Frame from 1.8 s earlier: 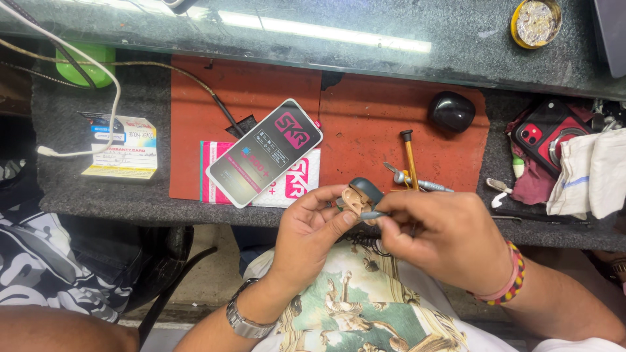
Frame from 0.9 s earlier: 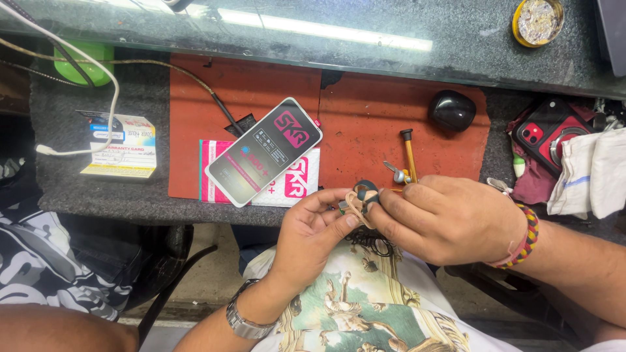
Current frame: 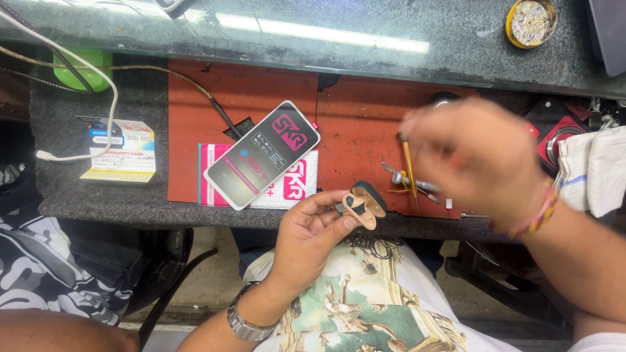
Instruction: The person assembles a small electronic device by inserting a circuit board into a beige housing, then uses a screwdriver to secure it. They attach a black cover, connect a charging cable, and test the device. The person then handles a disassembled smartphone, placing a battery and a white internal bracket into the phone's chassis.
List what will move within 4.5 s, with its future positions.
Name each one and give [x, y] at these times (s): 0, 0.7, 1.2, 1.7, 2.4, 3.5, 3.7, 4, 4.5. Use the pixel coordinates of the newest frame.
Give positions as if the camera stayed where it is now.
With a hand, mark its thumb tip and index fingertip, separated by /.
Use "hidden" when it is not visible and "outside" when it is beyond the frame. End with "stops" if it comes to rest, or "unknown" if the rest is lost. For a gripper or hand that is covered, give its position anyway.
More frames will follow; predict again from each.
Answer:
dark green and beige earbud charging case: [363, 204] [349, 196] [344, 191] [344, 185] [344, 195] [355, 229] [368, 237] [371, 234] [365, 216]
dark green earbud: [357, 207] [340, 198] [333, 192] [335, 193] hidden hidden hidden hidden hidden
dark green earbud: hidden hidden [384, 169] [359, 194] hidden hidden hidden hidden hidden
left hand: [350, 223]/[351, 198] [336, 216]/[335, 188] [329, 207]/[329, 183] [336, 212]/[327, 184] [337, 213]/[331, 184] [344, 239]/[337, 215] [348, 248]/[333, 226] [359, 266]/[347, 215] [360, 255]/[344, 205]

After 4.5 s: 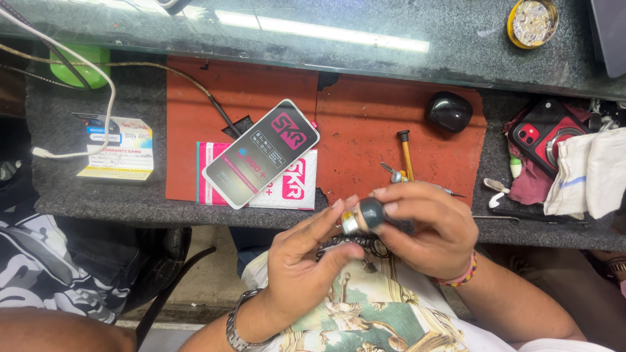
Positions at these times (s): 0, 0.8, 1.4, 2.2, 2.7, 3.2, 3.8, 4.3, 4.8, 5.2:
dark green and beige earbud charging case: [364, 216] [344, 215] [351, 235] [352, 243] [355, 235] [349, 228] [335, 197] [188, 206] [186, 184] [153, 175]
braided beige charging cable: [171, 68] [171, 68] [171, 68] [171, 68] [171, 68] [171, 68] [171, 68] [171, 68] [35, 29] [158, 80]
left hand: [358, 255]/[343, 205] [332, 230]/[326, 192] [340, 266]/[330, 217] [350, 273]/[334, 223] [344, 268]/[330, 216] [348, 255]/[332, 209] [331, 218]/[324, 174] [189, 222]/[161, 189] [182, 202]/[156, 172] [176, 195]/[124, 173]
right hand: [375, 227]/[387, 205] [368, 231]/[348, 200] [371, 261]/[360, 214] [368, 268]/[364, 219] [379, 253]/[358, 213] [368, 249]/[352, 209] [370, 219]/[358, 186] [264, 143]/[250, 139] [245, 123]/[235, 115] [223, 188]/[218, 188]

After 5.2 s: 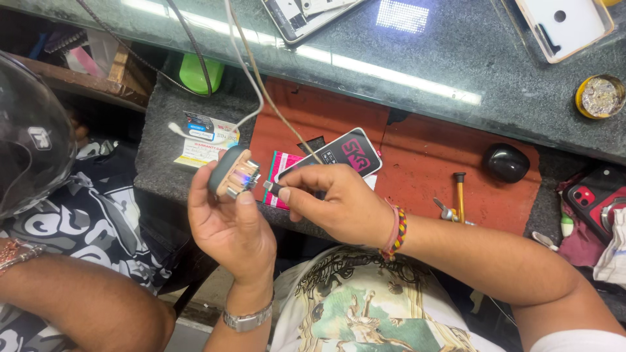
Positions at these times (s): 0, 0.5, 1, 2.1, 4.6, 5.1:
dark green and beige earbud charging case: [233, 173] [248, 177] [252, 180] [264, 179] hidden hidden
braided beige charging cable: [266, 98] [266, 107] [267, 107] [266, 106] hidden [277, 83]
disassembled white smartphone: [337, 159] [337, 159] [337, 159] [337, 159] [425, 202] [425, 239]
left hand: [248, 194]/[210, 167] [266, 198]/[227, 175] [270, 204]/[228, 177] [279, 201]/[240, 173] unknown
right hand: [286, 195]/[279, 195] [292, 202]/[282, 207] [296, 203]/[284, 205] [300, 199]/[287, 203] [442, 209]/[398, 203] [471, 237]/[418, 225]

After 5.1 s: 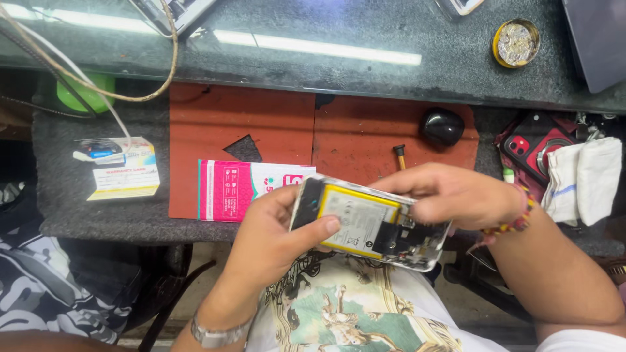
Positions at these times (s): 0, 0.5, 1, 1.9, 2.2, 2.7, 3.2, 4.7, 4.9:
disassembled white smartphone: [370, 224] [362, 240] [291, 207] [326, 188] [363, 173] [364, 173] [384, 197] [339, 230] [340, 227]
yellow screwdriver with black cap: [401, 158] [401, 158] [401, 158] [476, 139] [484, 151] stops
silver screwdriver: [408, 194] [408, 194] [408, 194] [457, 156] [477, 161] stops
thin metal blade tool: [386, 182] [386, 182] [386, 182] [433, 151] [444, 158] stops
left hand: [335, 226]/[337, 202] [322, 270]/[304, 257] [262, 237]/[252, 220] [306, 203]/[290, 184] [343, 179]/[325, 150] [340, 178]/[320, 145] [356, 234]/[353, 216] [337, 205]/[339, 191] [339, 203]/[341, 189]
right hand: [417, 209]/[369, 204] [420, 256]/[410, 206] [412, 200]/[422, 165] [438, 186]/[446, 163] [399, 203]/[398, 183] [397, 208]/[387, 184] [398, 233]/[379, 212] [374, 243]/[365, 240] [375, 241]/[367, 238]

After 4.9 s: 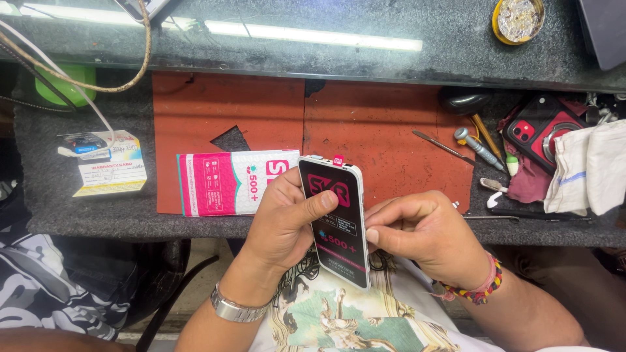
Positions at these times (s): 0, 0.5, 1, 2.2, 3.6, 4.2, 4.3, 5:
braided beige charging cable: [140, 76] [140, 76] [140, 76] [140, 76] [152, 14] [135, 23] [140, 22] [139, 75]
disassembled white smartphone: [335, 221] [331, 192] [333, 192] [345, 171] [362, 168] stops
phone back housing frame: [145, 8] [145, 8] [145, 8] [145, 8] [145, 8] outside outside outside
left hand: [333, 196]/[336, 181] [330, 167]/[327, 152] [299, 154]/[311, 134] [351, 176]/[360, 146] [179, 36]/outside [146, 41]/[131, 5] [153, 45]/[137, 11] [275, 133]/[261, 100]
right hand: [373, 235]/[365, 232] [353, 254]/[332, 206] [361, 217]/[332, 205] [433, 209]/[438, 182] [284, 3]/outside [342, 41]/outside [362, 52]/[357, 10] [325, 26]/outside

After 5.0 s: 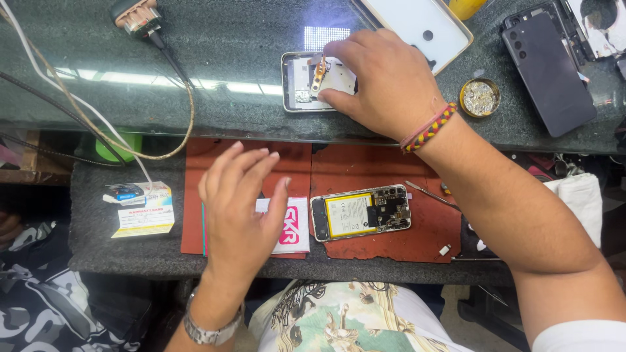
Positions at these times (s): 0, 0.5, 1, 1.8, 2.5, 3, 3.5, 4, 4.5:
phone back housing frame: [328, 82] [341, 82] stops
white internal phone bracket: [335, 79] [335, 79] [335, 79] [335, 79] [341, 81] [353, 110] [394, 218] [390, 208] [390, 206]
small orange flex cable: [321, 68] [321, 68] [322, 67] [372, 54] [375, 46] [378, 40] hidden hidden hidden
left hand: [285, 182]/[275, 155] [285, 200]/[276, 175] [287, 213]/[278, 189] [284, 220]/[278, 202] [291, 234]/[285, 216] [300, 241]/[294, 222] [360, 254]/[356, 220] [379, 249]/[372, 210] [377, 249]/[371, 214]
right hand: [328, 96]/[333, 55] [337, 87]/[334, 37] [312, 83]/[325, 66] [381, 36]/[389, 24] [352, 92]/[364, 52] [387, 91]/[387, 73] [416, 230]/[412, 206] [411, 228]/[406, 204] [420, 236]/[420, 196]

